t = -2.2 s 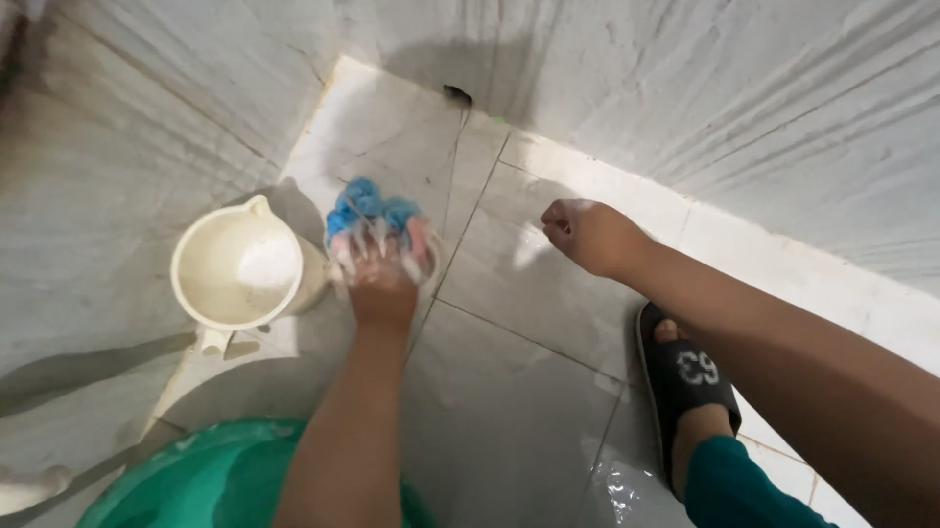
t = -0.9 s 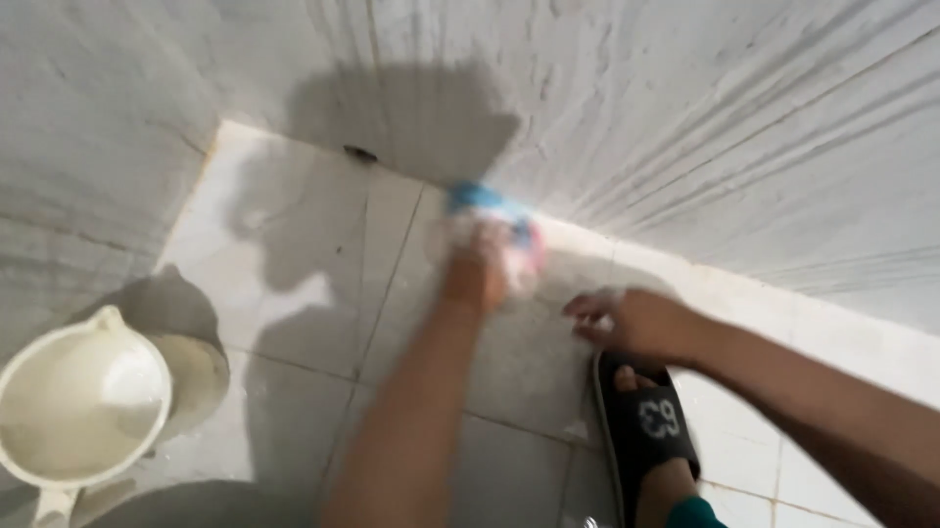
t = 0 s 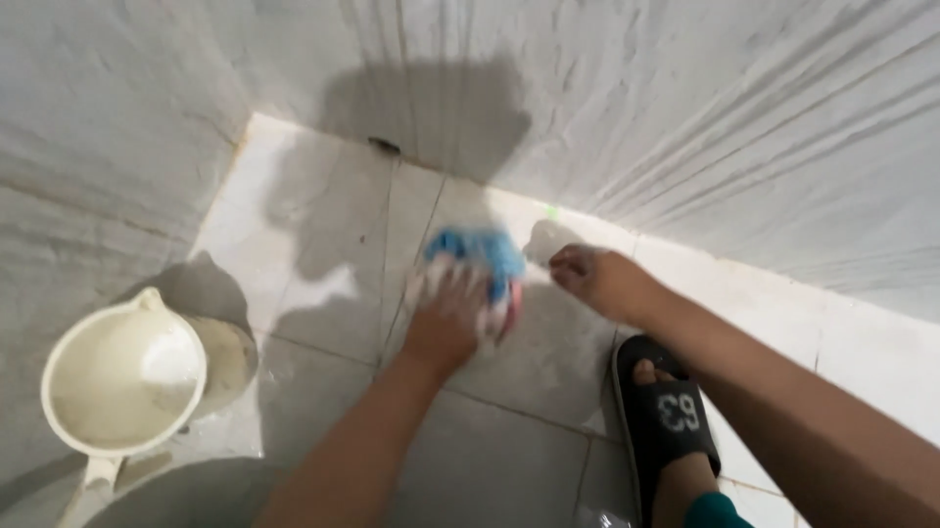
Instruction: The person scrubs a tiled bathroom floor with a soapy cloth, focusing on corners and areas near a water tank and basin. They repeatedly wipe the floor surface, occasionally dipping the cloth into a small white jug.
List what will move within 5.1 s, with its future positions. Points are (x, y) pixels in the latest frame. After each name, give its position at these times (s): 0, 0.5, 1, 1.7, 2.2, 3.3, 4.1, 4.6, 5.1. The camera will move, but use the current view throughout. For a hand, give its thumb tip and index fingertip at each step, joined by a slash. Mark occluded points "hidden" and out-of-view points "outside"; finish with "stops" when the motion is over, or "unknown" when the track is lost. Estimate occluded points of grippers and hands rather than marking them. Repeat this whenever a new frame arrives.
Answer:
blue, pink and white soapy cloth: (467, 279) (414, 302) (481, 250) (442, 269) (600, 287) (394, 300) (655, 353) (695, 279) (700, 254)
left hand: (490, 307)/(491, 274) (432, 340)/(436, 298) (512, 268)/(499, 233) (453, 298)/(457, 267) (596, 316)/(593, 297) (422, 309)/(401, 287) (578, 394)/(588, 335) (515, 431)/(515, 319) (522, 389)/(532, 315)
right hand: (555, 271)/(554, 266) (533, 291)/(535, 284) (537, 253)/(531, 237) (779, 353)/(766, 321) (762, 333)/(755, 309) (676, 357)/(670, 342) (613, 420)/(615, 349) (635, 294)/(671, 255) (694, 270)/(695, 263)

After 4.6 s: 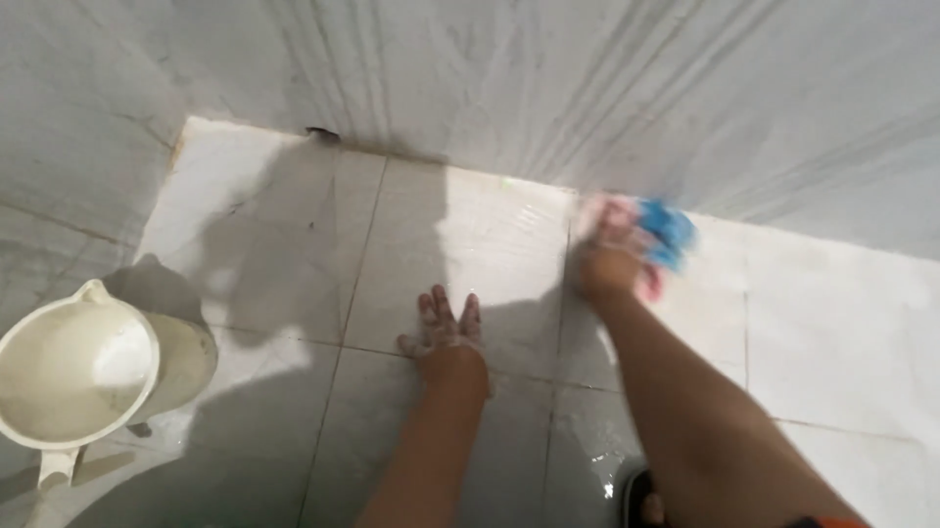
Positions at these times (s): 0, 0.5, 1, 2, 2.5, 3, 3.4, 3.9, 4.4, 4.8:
blue, pink and white soapy cloth: (637, 239) (641, 215) (486, 187) (619, 222) (526, 193) (515, 197) (797, 358) (582, 304) (789, 408) (666, 388)
left hand: (479, 405)/(469, 298) (481, 364)/(483, 292) (481, 360)/(490, 299) (470, 377)/(479, 301) (477, 371)/(479, 301) (471, 362)/(472, 295) (481, 399)/(474, 304) (492, 403)/(508, 314) (503, 392)/(518, 306) (557, 421)/(559, 344)
right hand: (584, 261)/(613, 219) (638, 231)/(636, 224) (462, 205)/(458, 179) (590, 237)/(593, 219) (518, 228)/(506, 215) (501, 212)/(518, 203) (742, 367)/(749, 344) (557, 334)/(553, 305) (751, 418)/(783, 410) (620, 404)/(632, 378)

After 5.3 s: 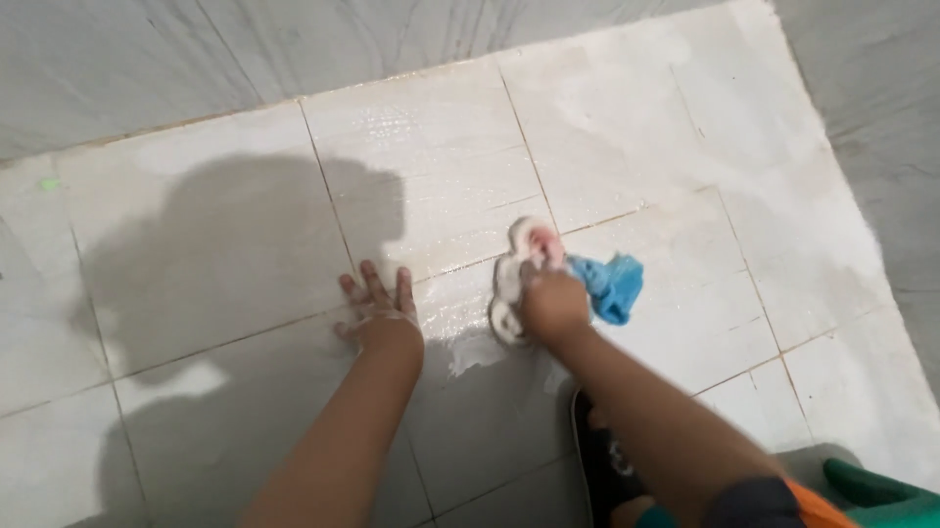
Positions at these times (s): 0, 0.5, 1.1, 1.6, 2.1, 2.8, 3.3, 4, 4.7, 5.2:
blue, pink and white soapy cloth: (558, 282) (554, 262) (544, 225) (587, 216) (578, 199) (482, 134) (519, 158) (505, 152) (454, 141) (635, 79)
left hand: (391, 339)/(399, 266) (397, 354)/(398, 268) (407, 370)/(404, 258) (409, 358)/(401, 250) (373, 347)/(355, 252) (381, 341)/(373, 258) (386, 342)/(369, 255) (364, 356)/(360, 257) (315, 388)/(244, 334) (279, 474)/(151, 437)
right hand: (524, 290)/(532, 266) (519, 280)/(529, 275) (505, 229)/(520, 230) (545, 207)/(565, 210) (546, 180)/(565, 198) (465, 160)/(467, 151) (482, 165)/(493, 160) (467, 150)/(481, 145) (448, 125)/(425, 104) (627, 63)/outside

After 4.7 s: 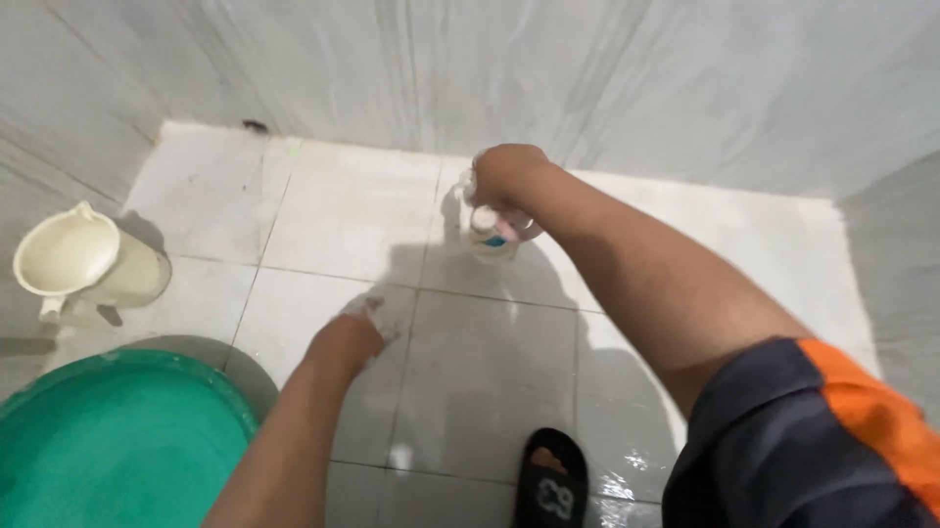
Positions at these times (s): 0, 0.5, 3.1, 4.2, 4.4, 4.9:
blue, pink and white soapy cloth: (495, 220) (573, 202) (725, 377) (612, 395) (747, 459) (615, 397)
left hand: (399, 337)/(382, 301) (367, 323)/(336, 296) (473, 330)/(454, 323) (568, 352)/(549, 327) (558, 351)/(541, 326) (559, 356)/(546, 332)
right hand: (491, 211)/(487, 203) (552, 191)/(565, 162) (700, 395)/(722, 366) (598, 406)/(606, 376) (726, 483)/(745, 472) (601, 410)/(615, 382)

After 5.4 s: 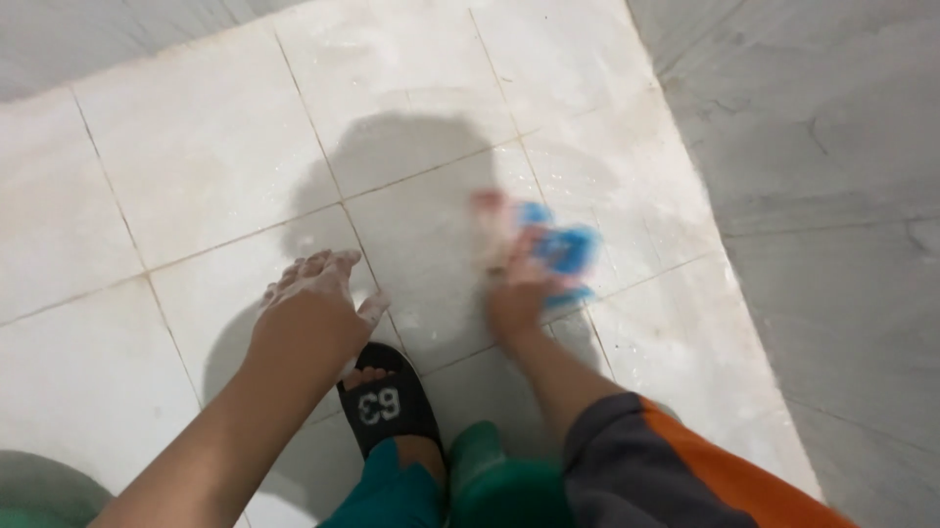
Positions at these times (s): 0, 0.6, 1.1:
blue, pink and white soapy cloth: (535, 252) (594, 202) (684, 250)
left hand: (376, 295)/(350, 257) (379, 277)/(351, 239) (364, 239)/(320, 184)
right hand: (499, 277)/(510, 259) (582, 233)/(582, 218) (666, 262)/(711, 243)

